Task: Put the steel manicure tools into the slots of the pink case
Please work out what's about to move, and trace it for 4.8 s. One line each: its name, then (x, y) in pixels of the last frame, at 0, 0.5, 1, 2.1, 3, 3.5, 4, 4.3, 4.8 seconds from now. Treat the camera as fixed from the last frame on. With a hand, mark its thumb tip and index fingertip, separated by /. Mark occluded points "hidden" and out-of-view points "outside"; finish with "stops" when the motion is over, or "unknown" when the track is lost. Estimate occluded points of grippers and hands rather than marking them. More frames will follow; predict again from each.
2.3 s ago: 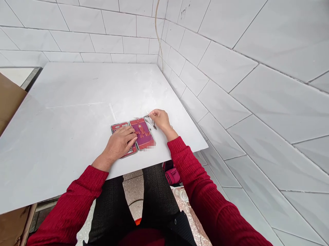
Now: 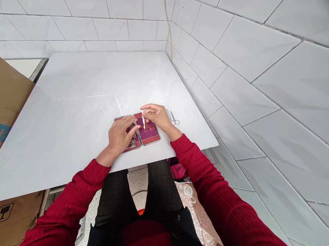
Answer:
flat steel tweezers: (143, 121) (150, 120) (151, 120) (150, 123) (151, 126) stops
left hand: (140, 125)/(139, 122) (147, 139)/(146, 140) (147, 143)/(145, 142) stops
right hand: (140, 115)/(140, 111) (147, 115)/(148, 112) (150, 114)/(149, 112) (147, 116)/(147, 119) (164, 104)/(162, 107) (166, 112)/(162, 113) (164, 113)/(161, 115) (160, 116)/(159, 113) (164, 116)/(163, 117)

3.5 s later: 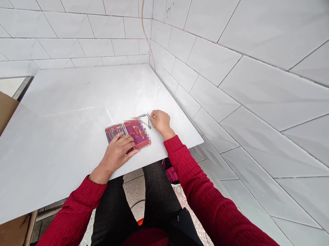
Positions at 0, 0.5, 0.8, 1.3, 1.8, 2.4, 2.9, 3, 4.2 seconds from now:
thin steel manicure pick: hidden hidden hidden (150, 118) (146, 120) (139, 124) stops
right hand: (155, 118)/(151, 119) (152, 119)/(151, 121) (149, 122)/(149, 120) (153, 122)/(153, 123) (150, 120)/(148, 122) (140, 122)/(136, 117) (141, 123)/(136, 118) (141, 123)/(137, 118) (141, 124)/(136, 122)

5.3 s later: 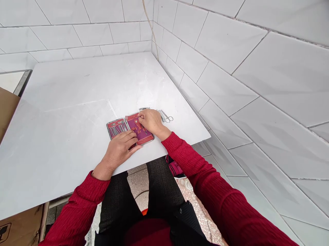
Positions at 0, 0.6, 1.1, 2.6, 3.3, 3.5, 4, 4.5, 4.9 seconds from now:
slim steel nail file: (152, 112) (152, 112) (152, 112) (150, 111) (142, 118) (142, 118) (143, 121) (142, 123) (143, 124)
right hand: (141, 118)/(139, 120) (140, 117)/(139, 120) (140, 119)/(139, 120) (153, 113)/(153, 115) (137, 116)/(138, 116) (138, 117)/(138, 117) (141, 120)/(136, 110) (139, 116)/(139, 120) (138, 115)/(139, 120)

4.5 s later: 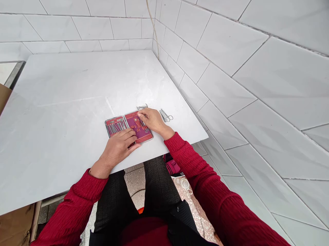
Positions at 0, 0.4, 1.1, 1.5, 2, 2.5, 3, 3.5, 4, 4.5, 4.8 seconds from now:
steel cuticle nipper: (145, 114) (145, 114) (145, 114) (145, 114) (145, 114) (145, 111) (146, 109) (139, 109) (133, 116) (136, 118) (137, 120)
left hand: (141, 144)/(138, 141) (140, 144)/(138, 140) (139, 143)/(139, 140) (139, 142)/(139, 139) (139, 142)/(139, 140) (136, 139)/(137, 139) (133, 118)/(139, 117) (135, 119)/(136, 122) (136, 120)/(137, 121) (132, 118)/(132, 120) (131, 122)/(132, 124)
right hand: (138, 114)/(138, 119) (138, 113)/(138, 119) (150, 103)/(147, 105) (150, 105)/(148, 108) (146, 108)/(149, 111) unknown

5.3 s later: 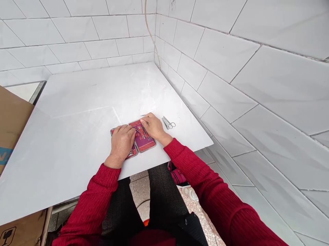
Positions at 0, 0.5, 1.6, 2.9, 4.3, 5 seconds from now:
small steel nail clipper: (143, 115) (145, 115) (145, 117) (138, 121) (138, 122) (137, 124)
right hand: (142, 119)/(140, 124) (148, 114)/(147, 116) (148, 118)/(148, 118) (140, 123)/(138, 121) stops

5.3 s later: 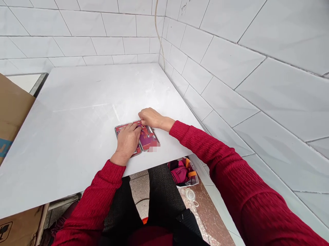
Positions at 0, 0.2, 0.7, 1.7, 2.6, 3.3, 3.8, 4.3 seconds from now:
large steel nail clipper: hidden hidden hidden (172, 122) (171, 121) (157, 129) (142, 139) (138, 134)
left hand: (140, 130)/(142, 130) (140, 130)/(141, 131) (140, 130)/(142, 129) (139, 128)/(140, 127) (126, 159)/(129, 153) (126, 160)/(129, 154) stops
right hand: (143, 121)/(143, 121) (143, 120)/(142, 121) (142, 120)/(141, 122) (152, 126)/(147, 126) (173, 123)/(172, 125) (161, 131)/(162, 130) (145, 141)/(146, 140) (139, 135)/(140, 134)

